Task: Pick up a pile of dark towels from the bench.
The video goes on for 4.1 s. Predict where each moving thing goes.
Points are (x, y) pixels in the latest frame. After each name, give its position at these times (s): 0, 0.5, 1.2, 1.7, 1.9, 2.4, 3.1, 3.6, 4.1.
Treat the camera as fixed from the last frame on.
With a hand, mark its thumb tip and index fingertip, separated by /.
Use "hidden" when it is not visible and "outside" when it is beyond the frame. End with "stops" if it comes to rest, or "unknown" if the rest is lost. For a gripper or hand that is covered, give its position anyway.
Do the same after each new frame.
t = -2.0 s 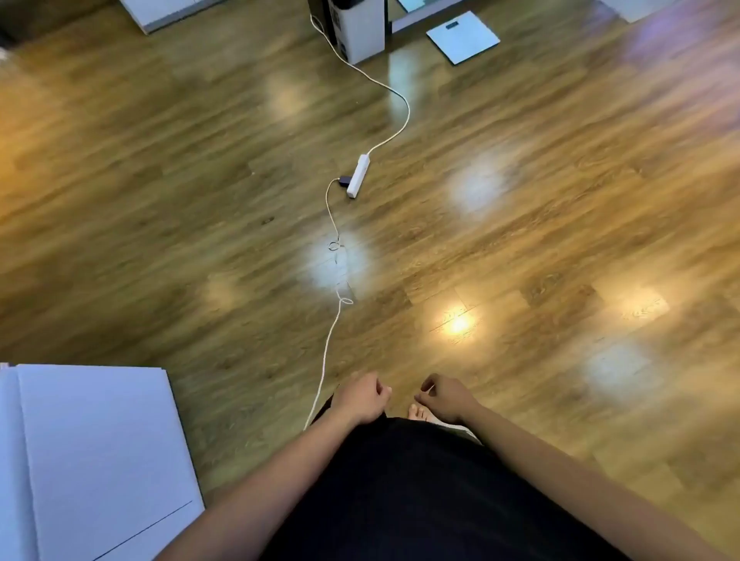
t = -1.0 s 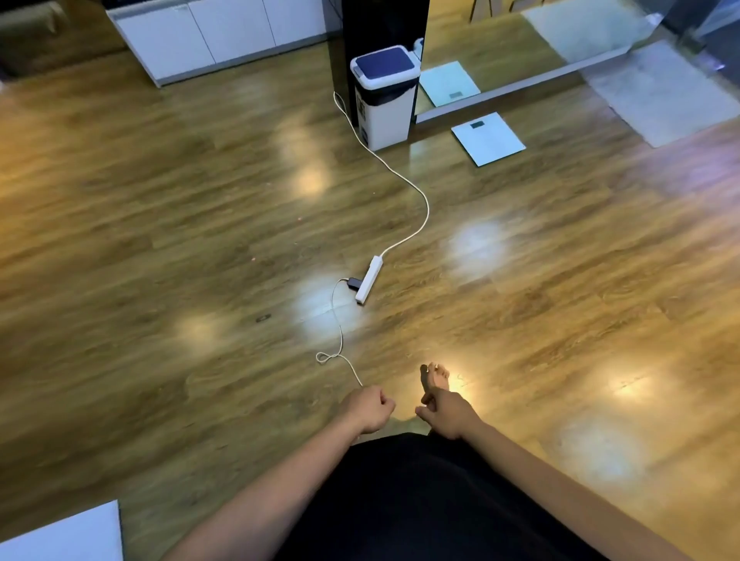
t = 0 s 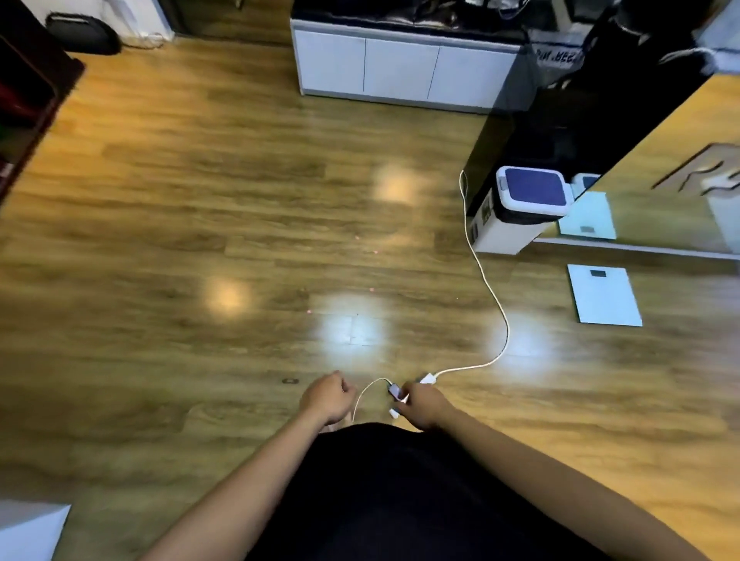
left hand: (354, 386)/(347, 395) (319, 279)/(311, 286) (321, 122)/(315, 122) (311, 35)/(304, 37) (313, 22)/(308, 26) outside outside outside outside
right hand: (396, 402)/(402, 396) (342, 278)/(350, 278) (331, 124)/(337, 131) (320, 46)/(326, 55) (325, 29)/(330, 38) outside outside outside outside

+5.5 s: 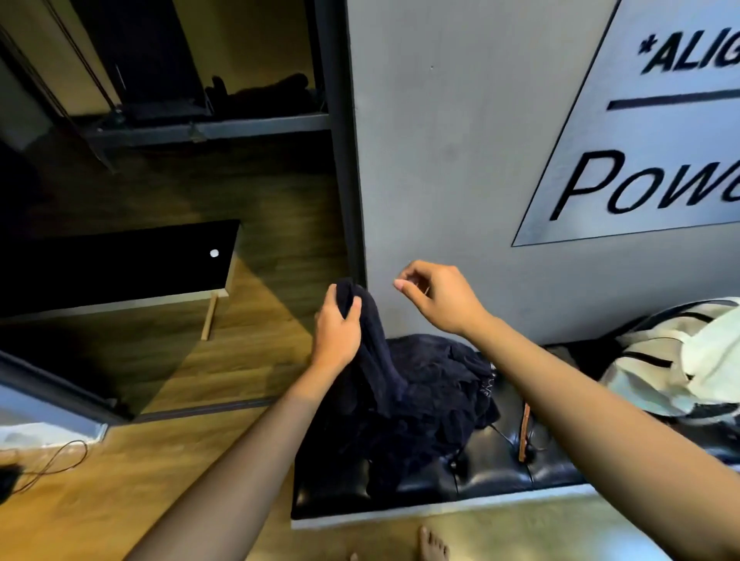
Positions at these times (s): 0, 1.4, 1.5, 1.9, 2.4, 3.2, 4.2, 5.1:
pile of dark navy towels: (376, 364) (394, 288) (388, 266) (343, 349) (366, 406) (369, 387) (363, 287) (355, 390)
left hand: (354, 300)/(348, 292) (416, 240)/(389, 211) (423, 211)/(388, 190) (348, 269)/(327, 257) (372, 365)/(362, 365) (375, 328)/(362, 326) (364, 223)/(334, 224) (358, 348)/(349, 341)
right hand: (400, 288)/(403, 291) (430, 167)/(423, 166) (409, 131)/(400, 129) (391, 236)/(395, 237) (425, 394)/(429, 381) (416, 311)/(421, 313) (340, 329)/(365, 261) (423, 369)/(426, 351)

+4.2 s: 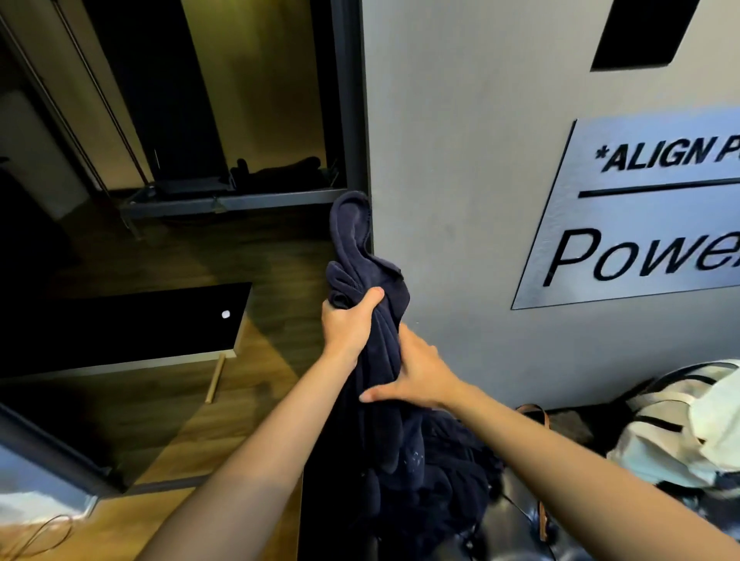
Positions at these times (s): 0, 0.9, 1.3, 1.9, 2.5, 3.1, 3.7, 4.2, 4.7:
pile of dark navy towels: (376, 347) (369, 445) (368, 427) (362, 353) (314, 398) (309, 421) (363, 440) (367, 446) (383, 453)
left hand: (380, 290)/(353, 291) (369, 408)/(361, 401) (367, 388)/(359, 379) (388, 326)/(372, 302) (322, 324)/(293, 322) (316, 372)/(292, 357) (364, 413)/(347, 402) (367, 415)/(341, 403) (383, 416)/(344, 383)
right hand: (358, 385)/(379, 323) (432, 434)/(435, 414) (433, 392)/(432, 389) (391, 289)/(377, 290) (299, 399)/(309, 346) (338, 453)/(334, 393) (426, 472)/(422, 449) (436, 419)/(431, 417) (383, 337)/(383, 343)

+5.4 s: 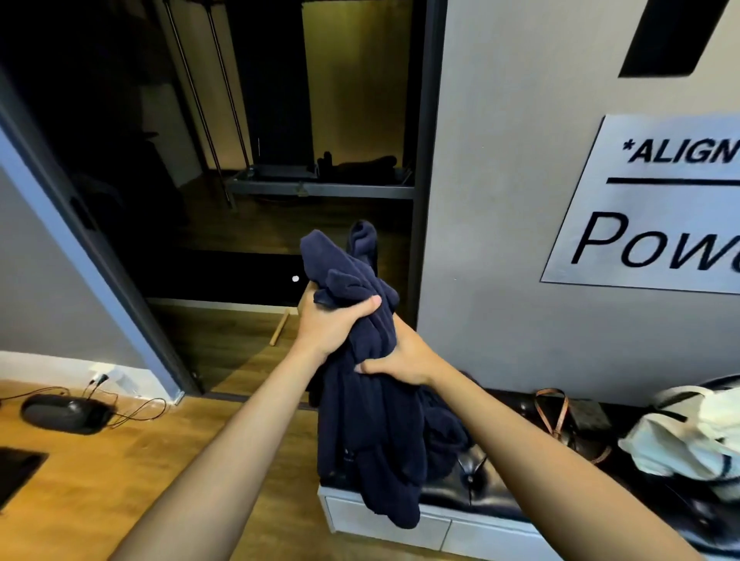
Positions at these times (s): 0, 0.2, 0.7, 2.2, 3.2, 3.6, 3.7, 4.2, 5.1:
pile of dark navy towels: (364, 376) (354, 377) (367, 372) (386, 322) (386, 375) (395, 363) (397, 356) (392, 364) (403, 379)
left hand: (379, 300)/(348, 283) (367, 323)/(347, 298) (369, 325)/(347, 311) (389, 306)/(372, 284) (395, 317)/(378, 289) (396, 303)/(383, 281) (398, 303)/(384, 284) (394, 335)/(381, 323) (410, 353)/(394, 341)
right hand: (353, 373)/(361, 313) (358, 378)/(352, 336) (407, 348)/(410, 337) (437, 237)/(436, 232) (380, 358)/(381, 295) (383, 360)/(399, 311) (385, 364)/(395, 321) (448, 400)/(452, 379) (469, 355)/(464, 349)

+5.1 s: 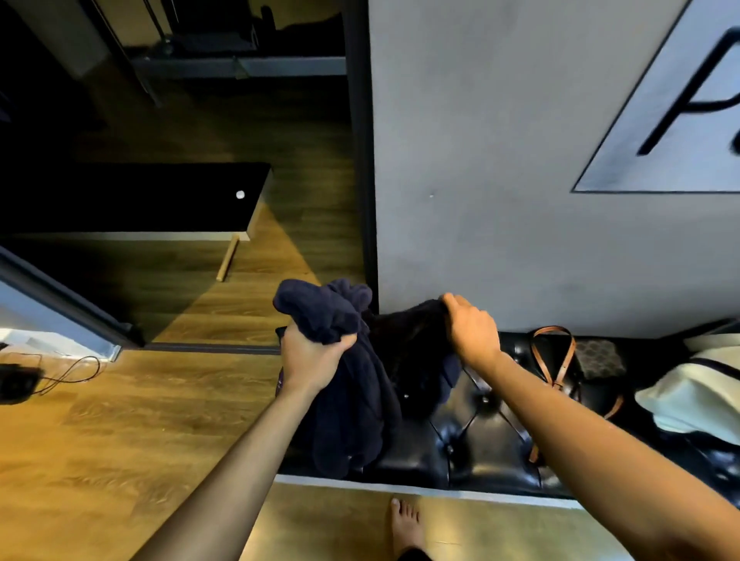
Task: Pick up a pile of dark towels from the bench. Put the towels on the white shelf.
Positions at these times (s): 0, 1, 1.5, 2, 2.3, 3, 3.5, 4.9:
pile of dark navy towels: (345, 376) outside (220, 437) (299, 337) (343, 330) (371, 342) (338, 337) outside
left hand: (354, 332)/(329, 311) (28, 345)/(65, 204) (157, 250)/(136, 200) (303, 229)/(281, 210) (343, 261)/(325, 249) (372, 304)/(362, 292) (331, 247)/(310, 227) unknown
right hand: (452, 314)/(445, 303) (76, 538)/(72, 174) (204, 380)/(202, 172) (313, 333)/(326, 246) (436, 335)/(447, 323) (454, 352)/(449, 346) (460, 185)/(443, 186) unknown

